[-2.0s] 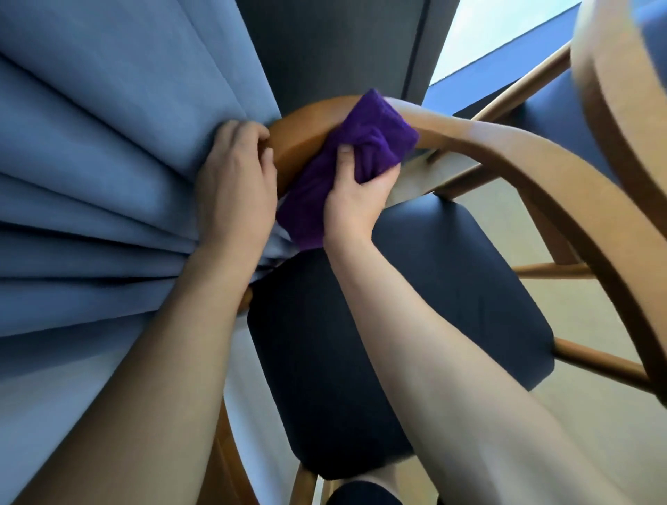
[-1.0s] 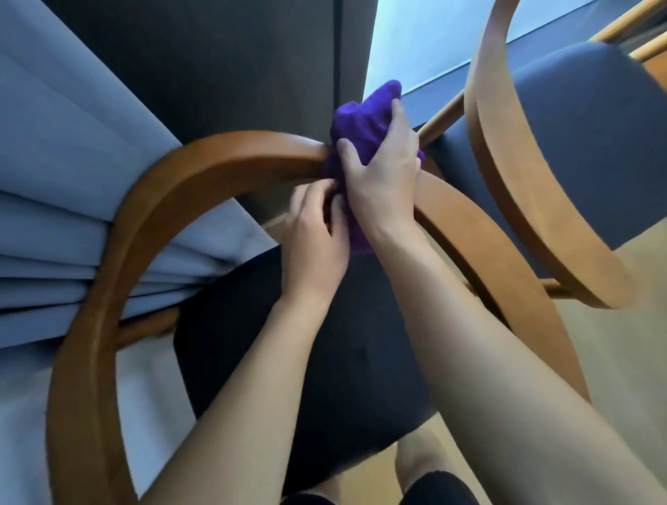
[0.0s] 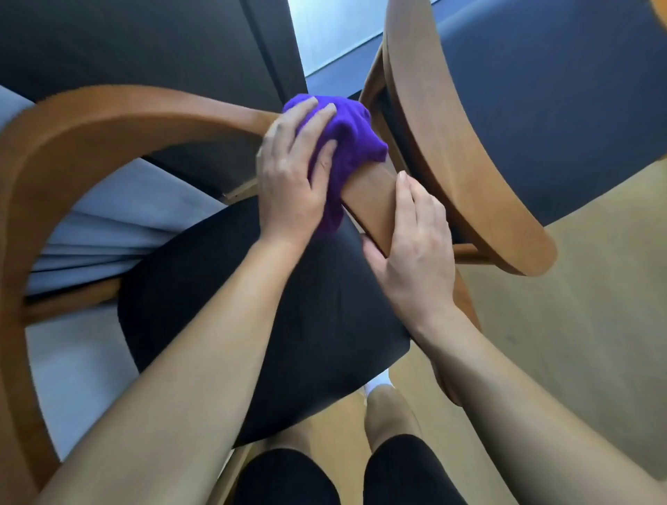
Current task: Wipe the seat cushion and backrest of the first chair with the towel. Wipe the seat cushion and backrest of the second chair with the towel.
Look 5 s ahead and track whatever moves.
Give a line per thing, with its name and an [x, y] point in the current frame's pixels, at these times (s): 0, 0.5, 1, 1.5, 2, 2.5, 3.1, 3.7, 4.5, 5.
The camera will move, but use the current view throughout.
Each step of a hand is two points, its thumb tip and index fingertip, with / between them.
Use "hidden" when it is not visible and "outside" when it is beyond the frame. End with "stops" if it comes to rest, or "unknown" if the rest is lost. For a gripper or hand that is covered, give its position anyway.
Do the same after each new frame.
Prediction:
purple towel: [336, 146] [394, 195] [450, 296] [448, 341] [458, 376] outside hidden hidden hidden hidden
left hand: [327, 138]/[325, 111] [402, 231]/[400, 203] [458, 336]/[460, 306] [419, 335]/[430, 319] [437, 384]/[443, 370] outside unknown
right hand: [367, 230]/[407, 176] [431, 249]/[439, 202] [483, 354]/[490, 311] [428, 356]/[470, 306] [431, 419]/[484, 362] outside unknown

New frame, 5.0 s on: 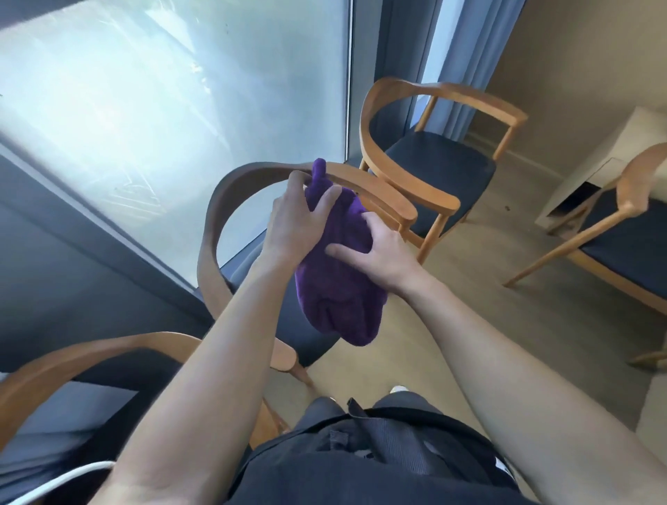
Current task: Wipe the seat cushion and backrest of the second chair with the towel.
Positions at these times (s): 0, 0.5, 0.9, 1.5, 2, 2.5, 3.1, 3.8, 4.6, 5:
purple towel: [339, 260] [343, 216] [346, 190] [348, 194] [346, 194] [350, 215] [354, 189] [343, 198] [353, 211] [348, 207]
left hand: [333, 186]/[319, 183] [331, 188]/[338, 227] [326, 163]/[310, 199] [316, 188]/[306, 188] [318, 195]/[293, 181] [318, 167]/[300, 161] [350, 167]/[344, 191] [296, 185]/[279, 198] [323, 192]/[315, 191] [336, 160]/[330, 204]
right hand: [331, 240]/[346, 216] [349, 187]/[344, 183] [367, 163]/[359, 154] [364, 151]/[362, 137] [368, 146]/[358, 143] [348, 200]/[343, 162] [347, 161]/[345, 153] [366, 143]/[365, 121] [352, 189]/[341, 177] [342, 192]/[339, 184]

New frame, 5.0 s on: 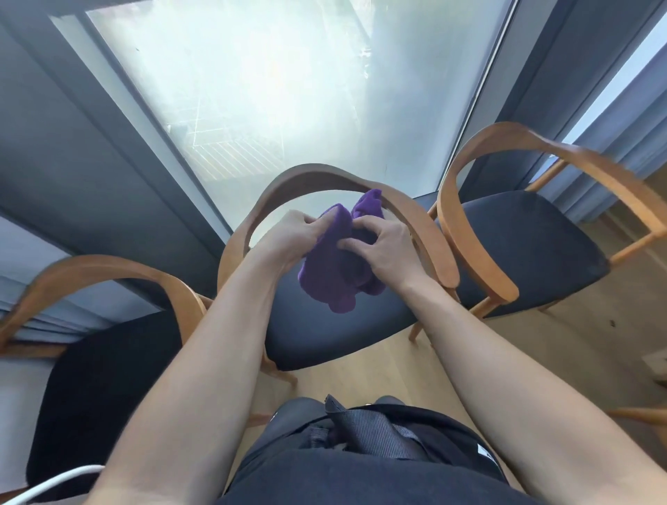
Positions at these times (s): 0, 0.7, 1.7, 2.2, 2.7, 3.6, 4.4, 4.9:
purple towel: [339, 255] [335, 233] [336, 249] [351, 246] [353, 247] [362, 244] [326, 243] [335, 254]
left hand: [343, 205]/[326, 244] [249, 211]/[243, 201] [277, 221]/[270, 228] [330, 219]/[344, 235] [326, 236]/[331, 240] [337, 253]/[321, 250] [292, 243]/[305, 226] [313, 278]/[321, 265]
right hand: [338, 239]/[342, 229] [416, 196]/[402, 193] [380, 223]/[396, 228] [333, 232]/[348, 219] [365, 227]/[358, 216] [377, 215]/[370, 209] [338, 235]/[329, 222] [359, 282]/[341, 267]

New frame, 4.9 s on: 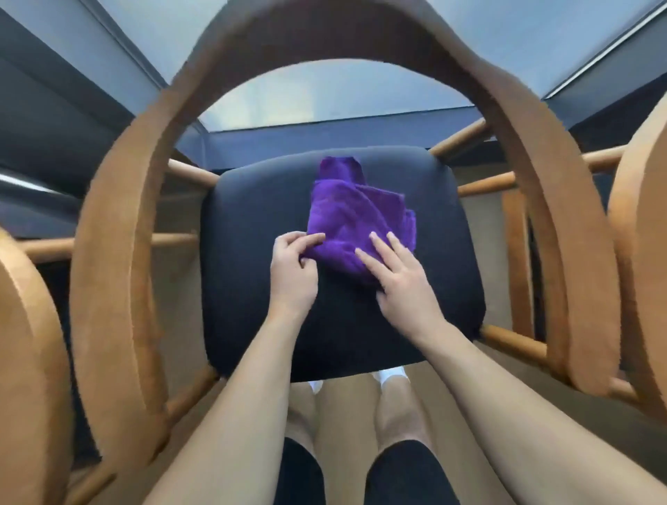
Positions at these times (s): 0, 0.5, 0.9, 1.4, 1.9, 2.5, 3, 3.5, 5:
purple towel: [356, 221] [362, 224] [357, 222] [354, 220] [351, 206] [331, 149] [330, 163] [332, 223] [274, 170]
left hand: [302, 264]/[324, 238] [329, 218]/[327, 206] [328, 218]/[325, 206] [334, 239]/[341, 216] [331, 219]/[337, 198] [315, 153]/[315, 135] [315, 160]/[313, 153] [318, 236]/[317, 225] [246, 144]/[241, 149]
right hand: [387, 288]/[362, 249] [328, 236]/[343, 207] [338, 225]/[344, 204] [354, 239]/[364, 216] [354, 215]/[358, 197] [339, 142]/[332, 129] [334, 161]/[334, 151] [339, 230]/[338, 224] [257, 136]/[262, 143]

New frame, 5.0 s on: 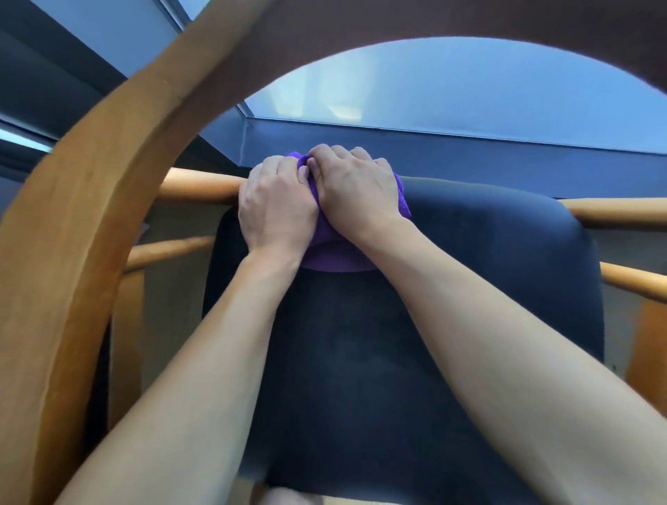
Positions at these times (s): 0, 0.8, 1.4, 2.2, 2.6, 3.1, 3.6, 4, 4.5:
purple towel: [328, 208] [489, 206] [493, 193] [448, 222] [451, 223] [501, 226] [405, 212] [444, 234] [538, 364]
left hand: [298, 166]/[289, 168] [488, 164]/[455, 146] [490, 175]/[466, 167] [409, 199]/[389, 157] [436, 179]/[432, 165] [523, 171]/[512, 163] [382, 165]/[385, 152] [430, 227]/[428, 216] [530, 380]/[523, 371]
right hand: [316, 158]/[320, 164] [533, 172]/[521, 160] [518, 176]/[526, 153] [481, 195]/[522, 144] [455, 182]/[450, 169] [548, 174]/[530, 175] [402, 161]/[398, 150] [447, 226]/[442, 209] [548, 386]/[535, 367]

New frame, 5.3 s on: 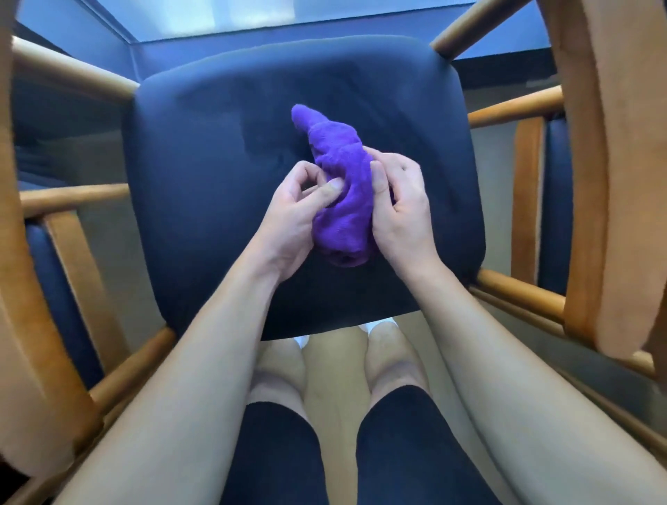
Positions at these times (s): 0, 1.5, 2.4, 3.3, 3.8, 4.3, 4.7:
purple towel: [340, 190] [320, 178] [276, 113] [368, 65] [397, 103] [417, 201] [391, 205]
left hand: [343, 186]/[326, 193] [297, 192]/[298, 168] [256, 109]/[248, 104] [379, 59]/[379, 39] [428, 112]/[420, 112] [437, 224]/[426, 225] [382, 214]/[383, 216]
right hand: [374, 171]/[364, 157] [326, 186]/[340, 166] [282, 105]/[299, 106] [399, 60]/[409, 40] [445, 125]/[453, 117] [453, 237]/[460, 230] [412, 225]/[422, 215]

